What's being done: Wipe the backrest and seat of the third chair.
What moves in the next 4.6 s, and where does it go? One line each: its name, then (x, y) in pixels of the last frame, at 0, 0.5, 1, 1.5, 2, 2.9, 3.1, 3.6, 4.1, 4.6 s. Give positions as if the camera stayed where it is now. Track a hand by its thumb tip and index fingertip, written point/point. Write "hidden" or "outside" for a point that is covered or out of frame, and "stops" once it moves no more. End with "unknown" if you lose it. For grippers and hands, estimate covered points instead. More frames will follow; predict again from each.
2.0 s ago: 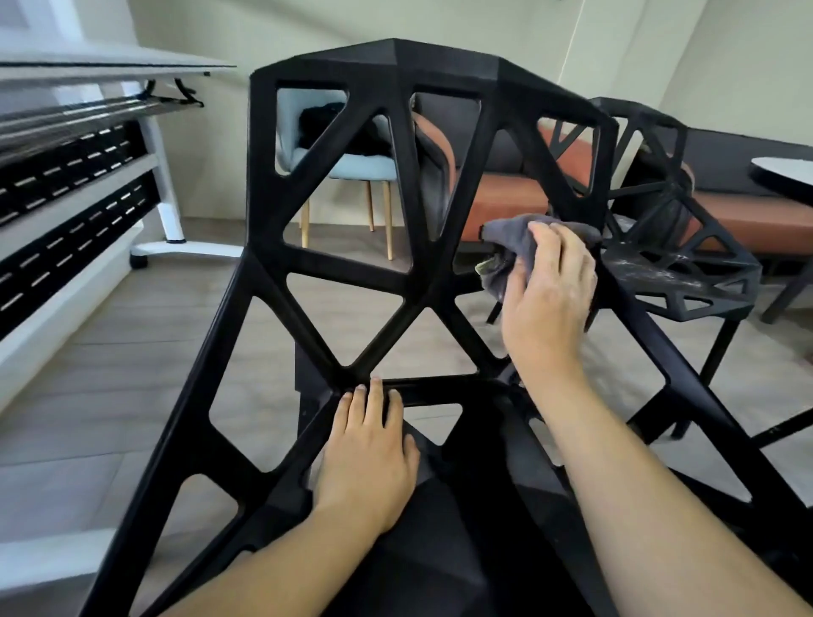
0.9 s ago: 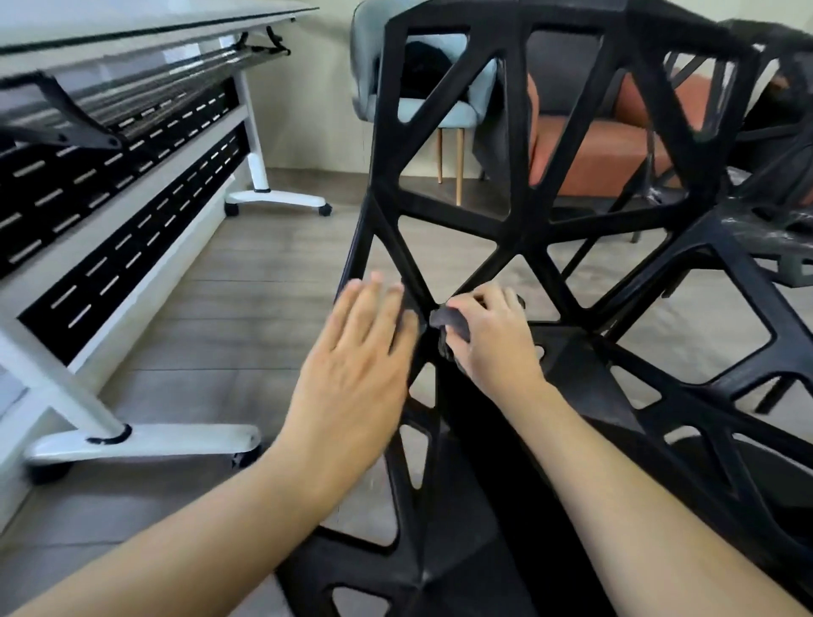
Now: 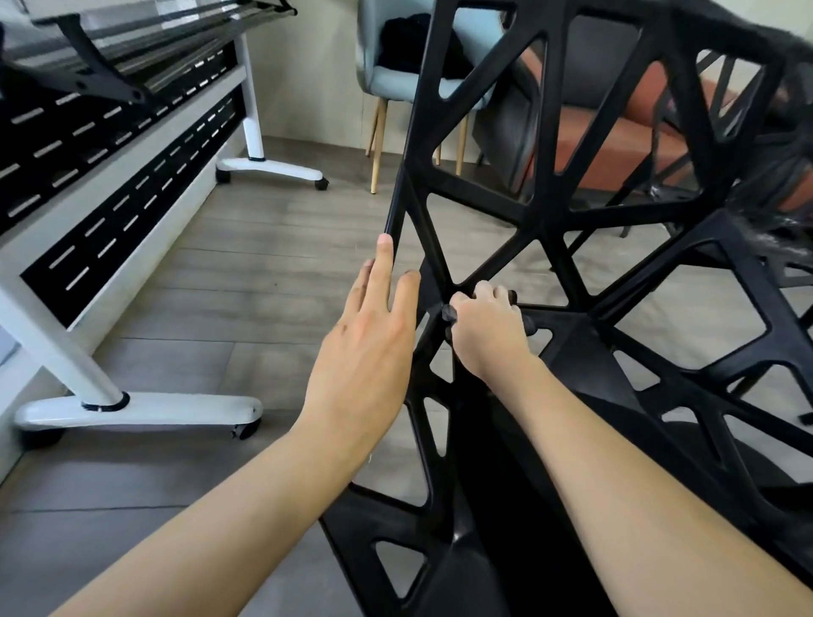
grey cleaning cloth: (455, 314) (469, 362) (455, 298) (439, 301) (421, 385) (593, 415) (573, 405) (572, 306) (483, 296) (539, 306)
left hand: (375, 349)/(413, 283) (384, 342)/(405, 290) (372, 346)/(412, 294) (368, 342)/(410, 301) (387, 328)/(409, 291) (489, 421)/(479, 378) (510, 379)/(518, 342) (506, 354)/(491, 311) (477, 362)/(463, 343) (480, 358)/(471, 335)
right hand: (461, 320)/(461, 308) (458, 396)/(450, 357) (460, 304)/(473, 286) (438, 301)/(459, 288) (408, 404)/(422, 379) (570, 453)/(576, 408) (563, 444)/(553, 403) (561, 320)/(571, 310) (471, 304)/(467, 298) (533, 338)/(536, 321)

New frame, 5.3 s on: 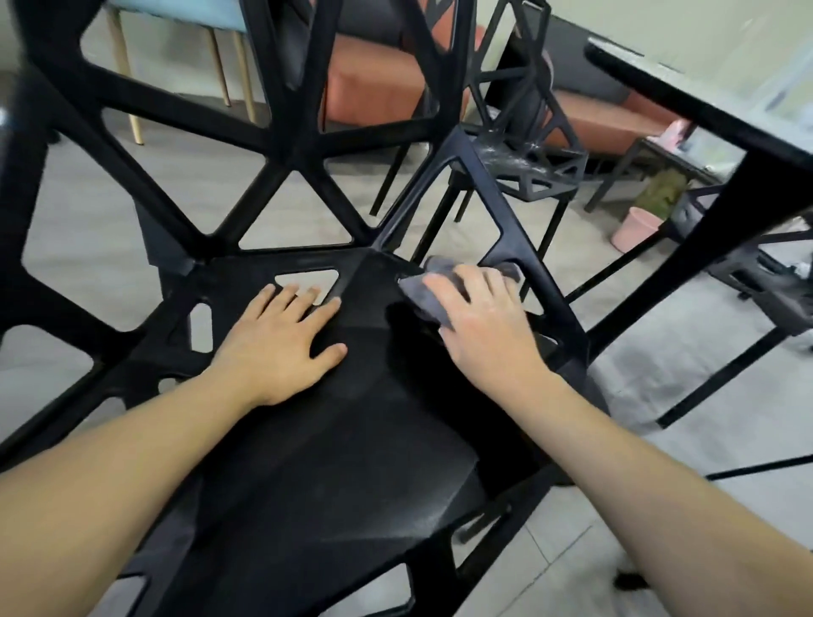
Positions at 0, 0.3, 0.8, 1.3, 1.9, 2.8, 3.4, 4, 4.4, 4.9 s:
grey cleaning cloth: (445, 286) (434, 280) (397, 318) (430, 385) (453, 287) (518, 397) (422, 320) (473, 371) (359, 492) (547, 395)
left hand: (345, 341)/(338, 293) (360, 346)/(342, 290) (355, 336)/(340, 288) (349, 329)/(338, 292) (383, 350)/(381, 305) (378, 351)/(376, 311) (260, 413)/(260, 378) (226, 404)/(228, 388) (261, 393)/(236, 390) (273, 600)/(268, 486)
right hand: (449, 328)/(442, 288) (439, 310)/(436, 275) (391, 331)/(398, 305) (424, 414)/(426, 367) (458, 331)/(453, 296) (512, 424)/(525, 395) (410, 336)/(423, 314) (477, 388)/(468, 360) (339, 579)/(326, 525) (535, 435)/(542, 396)

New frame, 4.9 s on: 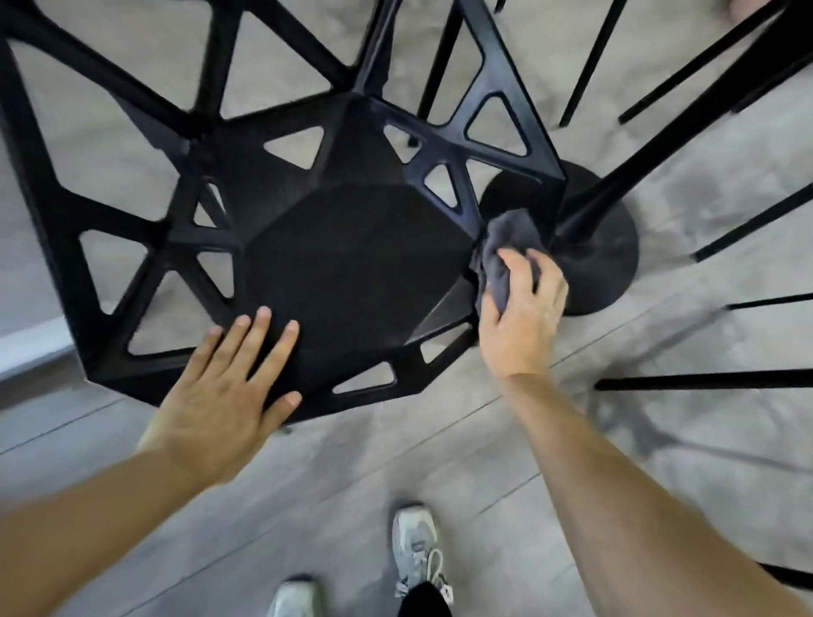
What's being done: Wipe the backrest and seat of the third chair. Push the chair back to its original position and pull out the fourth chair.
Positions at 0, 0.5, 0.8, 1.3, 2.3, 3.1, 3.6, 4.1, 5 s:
grey cleaning cloth: (508, 254) (419, 183) (294, 264) (232, 287) (296, 327) (244, 340) hidden hidden hidden
left hand: (288, 391)/(279, 329) (265, 401)/(254, 340) (245, 391)/(210, 329) (63, 367)/(23, 225) (73, 385)/(37, 244) outside unknown
right hand: (492, 289)/(505, 255) (399, 224)/(408, 192) (311, 307)/(294, 277) (213, 353)/(206, 308) (298, 388)/(277, 348) (286, 436)/(251, 317) unknown

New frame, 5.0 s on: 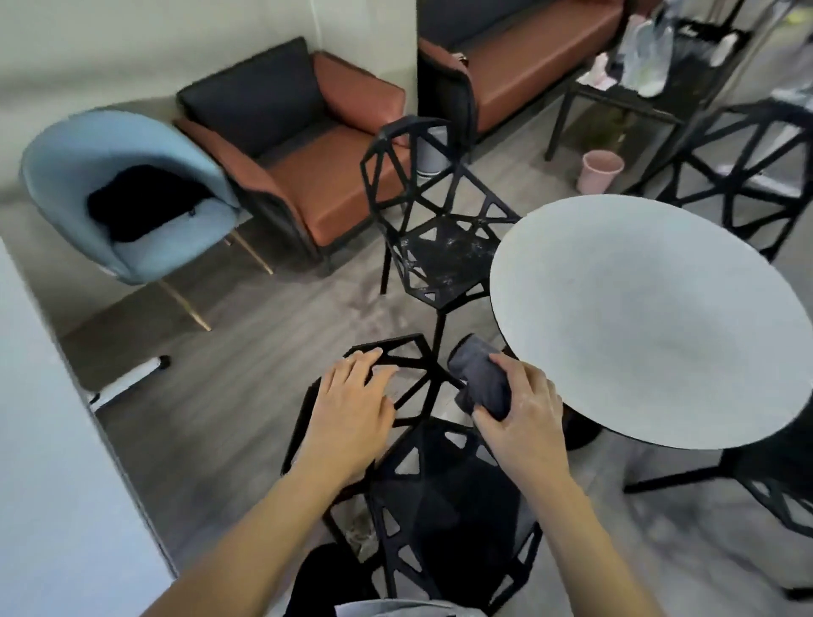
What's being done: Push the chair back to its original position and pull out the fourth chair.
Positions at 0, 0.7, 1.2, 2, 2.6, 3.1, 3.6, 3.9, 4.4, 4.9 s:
grey cleaning cloth: (480, 375) (478, 414) (489, 398) (333, 414) (310, 427) (305, 452) (326, 563) outside outside outside
black lattice chair: (426, 477) (426, 477) (426, 477) (426, 477) (426, 477) (413, 472) (414, 487) (414, 511) (434, 512) (439, 503)
left hand: (383, 399)/(392, 370) (399, 351)/(417, 336) (388, 334)/(410, 322) (345, 338)/(369, 348) (347, 349)/(384, 354) (342, 348)/(382, 347) (300, 422)/(332, 399) (291, 458)/(303, 447) (297, 506)/(300, 480) (313, 512)/(333, 495)
right hand: (477, 411)/(495, 360) (458, 440)/(501, 407) (468, 417)/(515, 393) (315, 408)/(349, 424) (295, 413)/(316, 440) (303, 441)/(304, 469) (320, 548)/(328, 576) (335, 616)/outside outside outside

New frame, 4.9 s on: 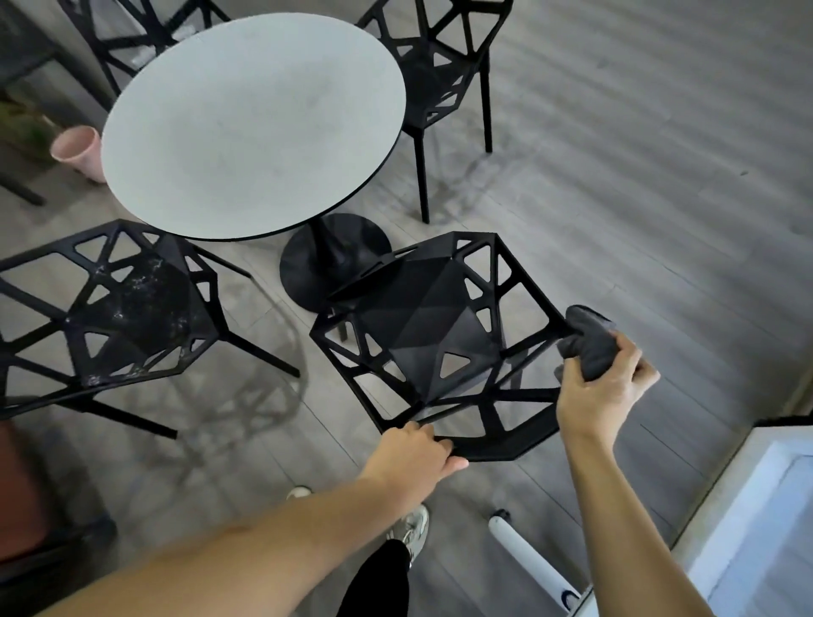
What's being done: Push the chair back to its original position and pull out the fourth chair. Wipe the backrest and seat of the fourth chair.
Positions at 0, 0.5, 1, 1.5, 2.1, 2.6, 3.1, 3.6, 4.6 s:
grey cleaning cloth: (588, 343) (597, 309) (480, 286) (132, 276) outside outside outside (53, 269) (104, 213)
black lattice chair: (438, 346) (449, 328) (444, 312) stops
black lattice chair with white smudges: (112, 318) (112, 318) (112, 318) (112, 318) (112, 318) (112, 318) (103, 342) (106, 335) (81, 271)
left hand: (459, 456)/(437, 438) (480, 426)/(462, 417) (374, 387)/(383, 350) outside outside outside outside outside outside
right hand: (572, 364)/(608, 336) (584, 336)/(613, 300) (461, 323)/(483, 267) (147, 317)/(132, 233) outside outside outside (57, 274)/(44, 251) (101, 218)/(107, 189)

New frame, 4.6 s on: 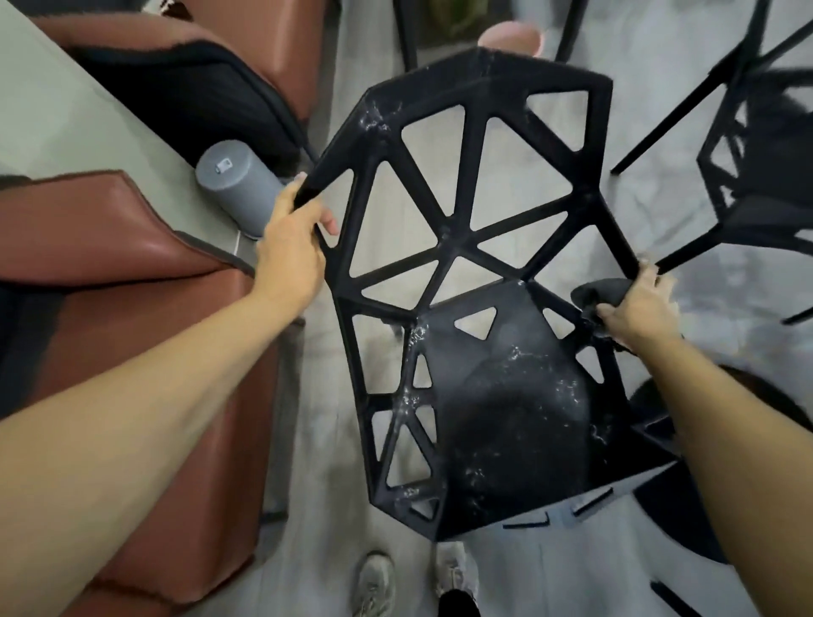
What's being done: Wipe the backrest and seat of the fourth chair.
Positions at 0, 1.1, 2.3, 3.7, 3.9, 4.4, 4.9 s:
grey cleaning cloth: (602, 302) (637, 381) (580, 521) outside outside (682, 312) (790, 503)
black lattice chair with white smudges: (483, 324) (512, 346) (520, 392) (526, 432) stops
left hand: (301, 242)/(331, 235) (358, 360)/(362, 310) (411, 280)/(432, 260) (432, 314)/(461, 295) (550, 302)/(599, 276) (607, 270)/(607, 278) (607, 270)/(612, 279)
right hand: (597, 310)/(640, 269) (629, 388)/(695, 384) (576, 524)/(619, 567) (486, 613)/outside (575, 587)/outside (636, 292)/(713, 283) (759, 483)/outside

